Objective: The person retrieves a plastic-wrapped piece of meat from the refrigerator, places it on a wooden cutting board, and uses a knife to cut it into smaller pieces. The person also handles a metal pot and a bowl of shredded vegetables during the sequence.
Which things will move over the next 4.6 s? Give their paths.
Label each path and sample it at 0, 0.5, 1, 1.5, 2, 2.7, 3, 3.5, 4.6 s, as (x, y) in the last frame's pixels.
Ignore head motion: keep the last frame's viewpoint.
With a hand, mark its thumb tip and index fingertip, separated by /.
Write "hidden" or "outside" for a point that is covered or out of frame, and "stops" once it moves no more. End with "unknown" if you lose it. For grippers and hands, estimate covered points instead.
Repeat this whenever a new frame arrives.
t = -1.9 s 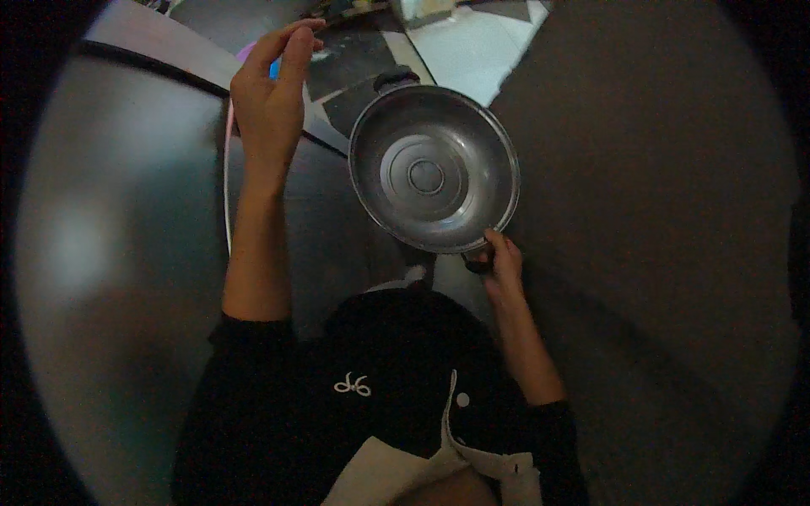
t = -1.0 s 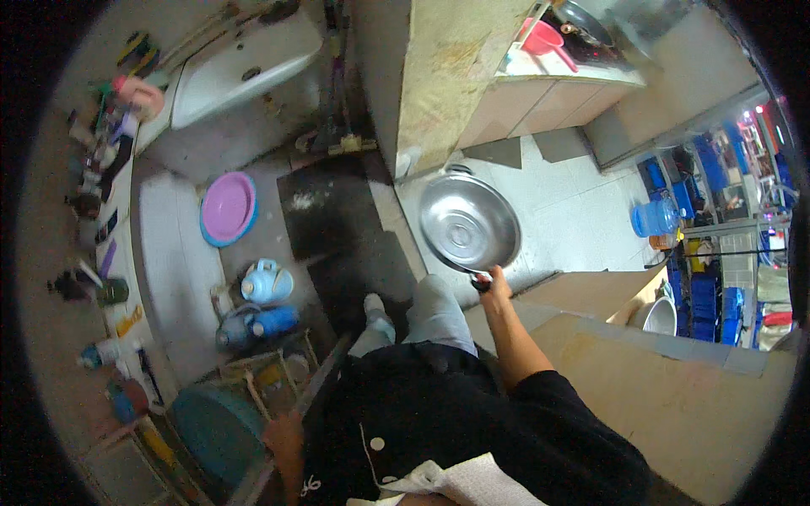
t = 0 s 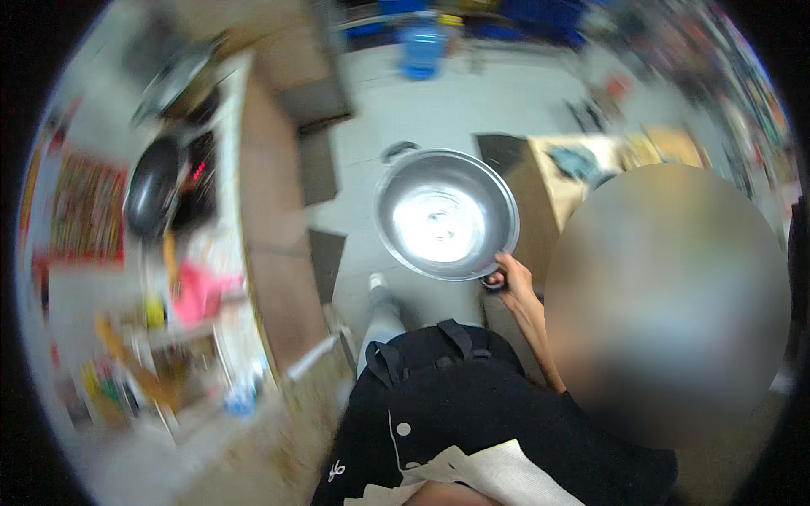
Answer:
metal pot with black handles: (447, 215) (609, 227) (611, 260) (592, 297) (624, 260) stops
gray mesh scouring cloth: hidden (680, 172) (680, 172) (680, 172) (680, 172) (680, 172) (680, 172) (680, 172) (695, 187)
left hand: (355, 392)/(357, 398) (335, 210)/(335, 220) (372, 141)/(360, 144) (473, 48)/(464, 49) (570, 52)/(563, 52) (630, 96)/(625, 93) (677, 138)/(673, 141) (682, 146)/(683, 150) (699, 183)/(700, 185)
right hand: (497, 256)/(497, 258) (601, 284)/(598, 287) (603, 290)/(599, 295) (580, 330)/(559, 340) (693, 181)/(695, 192) (639, 114)/(638, 119) (587, 83)/(582, 86) (527, 47)/(525, 47) (570, 63)/(570, 63)

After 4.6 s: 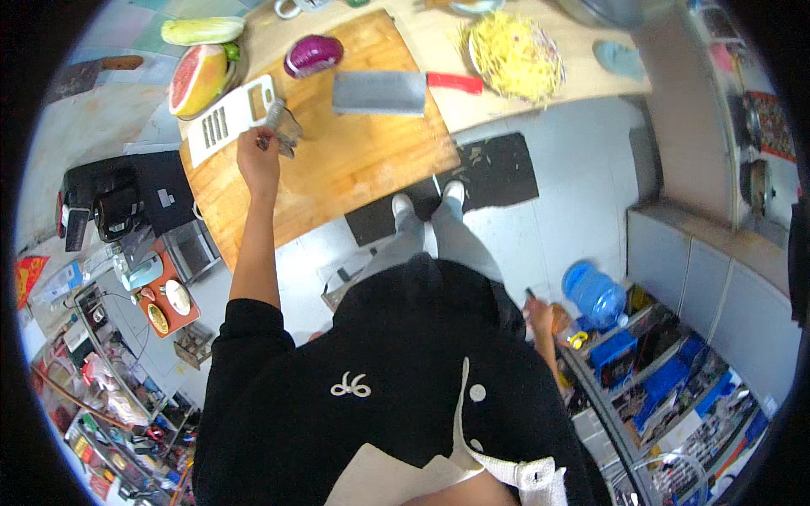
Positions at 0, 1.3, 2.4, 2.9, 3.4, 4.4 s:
cleaver with red handle: (395, 91) (395, 91) (342, 125) (335, 126) stops
gray mesh scouring cloth: (281, 128) (284, 156) stops
bowl of shredded vegetables: (515, 57) (515, 57) (515, 57) (515, 57) (510, 60) (550, 60)
left hand: (271, 137)/(269, 134) (314, 200)/(305, 192) (282, 216)/(287, 212) (371, 104)/(390, 102) (444, 46)/(444, 64) (502, 40)/(515, 50)
right hand: (529, 302)/(525, 305) (486, 145)/(484, 132) (374, 144)/(383, 124) (592, 94)/(587, 91) (569, 59)/(551, 60) (604, 58)/(588, 63)

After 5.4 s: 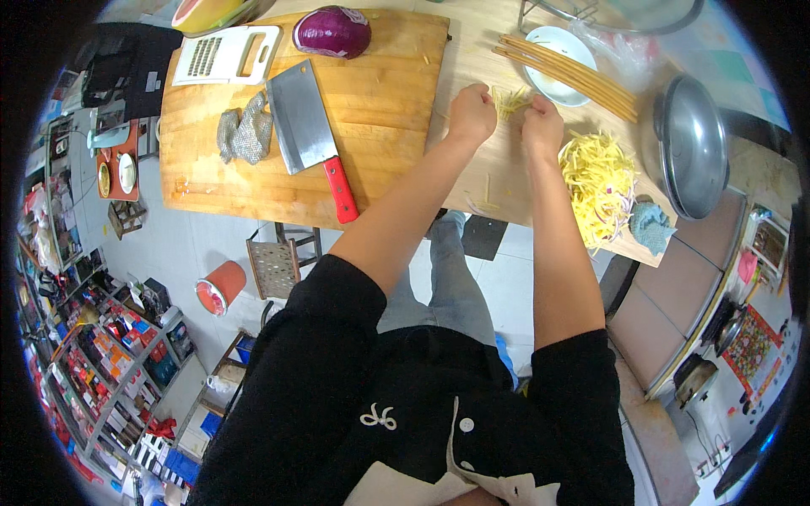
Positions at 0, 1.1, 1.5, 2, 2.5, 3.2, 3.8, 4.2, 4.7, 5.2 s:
loose vegetable shreds: (509, 102) (500, 120) (500, 120) hidden hidden (534, 222) (464, 230) (470, 230) (466, 214) (450, 222)
left hand: (485, 101)/(488, 96) (568, 176)/(566, 168) (498, 145)/(500, 146) (454, 174)/(455, 163) (403, 194)/(407, 177) (450, 224)/(455, 209) (462, 211)/(473, 220) (471, 208)/(482, 224) (467, 195)/(483, 203) (450, 195)/(466, 203)
right hand: (527, 105)/(530, 97) (642, 227)/(642, 208) (638, 219)/(640, 202) (491, 114)/(505, 107) (458, 123)/(464, 114) (537, 224)/(544, 206) (487, 230)/(488, 219) (513, 139)/(518, 124) (511, 169)/(517, 162) (500, 141)/(512, 136)

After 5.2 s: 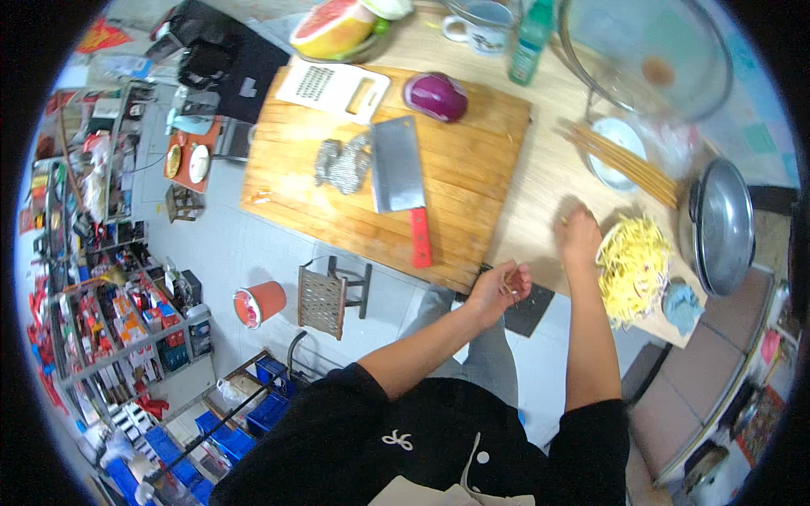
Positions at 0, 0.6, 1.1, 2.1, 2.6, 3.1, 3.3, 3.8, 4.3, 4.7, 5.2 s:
gray mesh scouring cloth: (342, 164) (342, 164) (342, 164) (342, 164) (342, 164) (344, 159) (341, 152) (318, 149) (314, 158) stops
loose vegetable shreds: (509, 283) (584, 267) hidden hidden hidden hidden hidden hidden hidden hidden hidden
left hand: (512, 261)/(524, 269) (590, 244)/(594, 253) (671, 283)/(666, 286) (668, 316)/(687, 313) (587, 291)/(626, 281) (336, 174)/(324, 157) (326, 158)/(319, 148) (303, 145)/(287, 131) (346, 267)/(352, 258) (395, 294)/(397, 274) (375, 335)/(363, 336)
right hand: (559, 219)/(570, 215) (615, 311)/(621, 301) (641, 353)/(646, 346) (662, 353)/(666, 343) (657, 345)/(662, 332) (568, 372)/(581, 361) (556, 403)/(568, 395) (581, 414)/(590, 407) (520, 447)/(519, 449) (535, 432)/(530, 431) (531, 423)/(526, 424)

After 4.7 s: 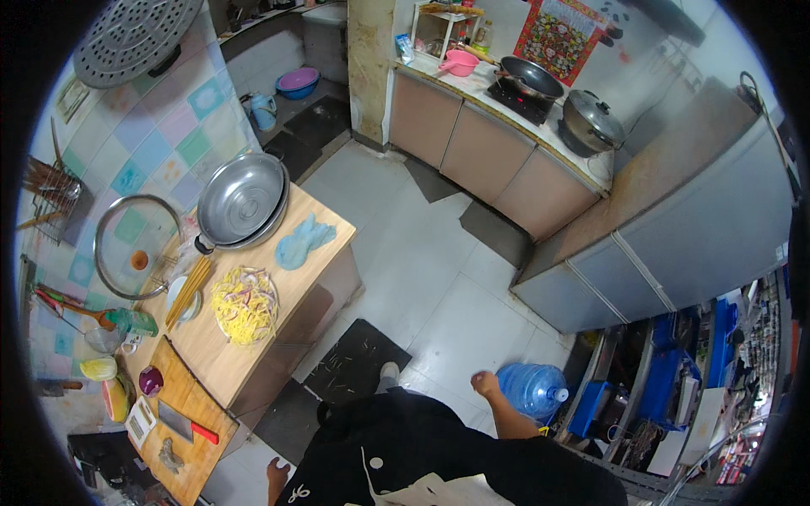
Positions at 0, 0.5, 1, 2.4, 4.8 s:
gray refrigerator door: (615, 278) (615, 278) (615, 278) (627, 280) (620, 356)
left hand: (287, 465)/(275, 457) (302, 493)/(305, 501) (300, 487)/(304, 496) (410, 276)/(401, 288) (602, 256)/(601, 258)
right hand: (473, 379)/(474, 383) (459, 383)/(464, 386) (480, 384)/(481, 376) (585, 258)/(587, 258) (634, 404)/(641, 408)

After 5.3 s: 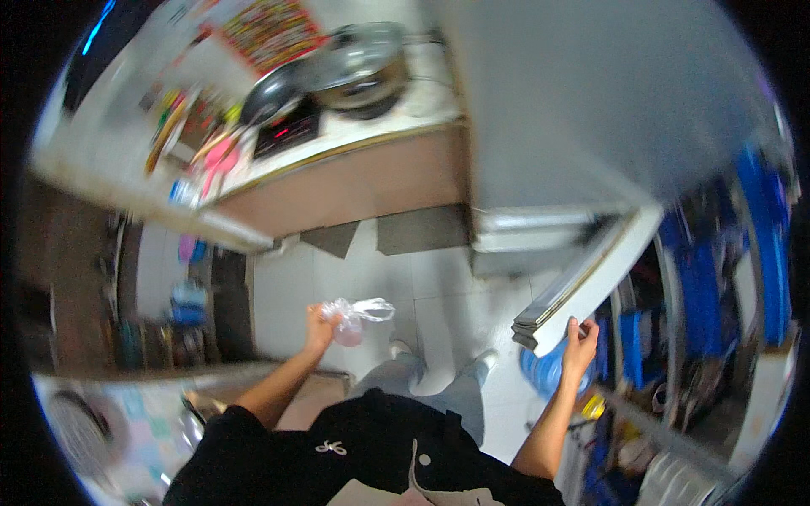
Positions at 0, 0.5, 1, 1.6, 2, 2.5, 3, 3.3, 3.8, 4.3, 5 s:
meat in clear plastic bag: (348, 323) (269, 366) (272, 374) (294, 394) outside outside outside outside outside stops
gray refrigerator door: (585, 281) (542, 234) hidden hidden hidden hidden hidden hidden hidden hidden hidden
left hand: (337, 315)/(331, 307) (260, 369)/(258, 365) (263, 385)/(261, 384) (305, 409)/(296, 416) outside outside outside outside outside outside outside
right hand: (573, 322)/(582, 322) (547, 236)/(540, 234) (319, 135)/(322, 121) (336, 217)/(340, 214) (340, 479)/(338, 484) outside outside outside outside (279, 497)/(275, 490) outside

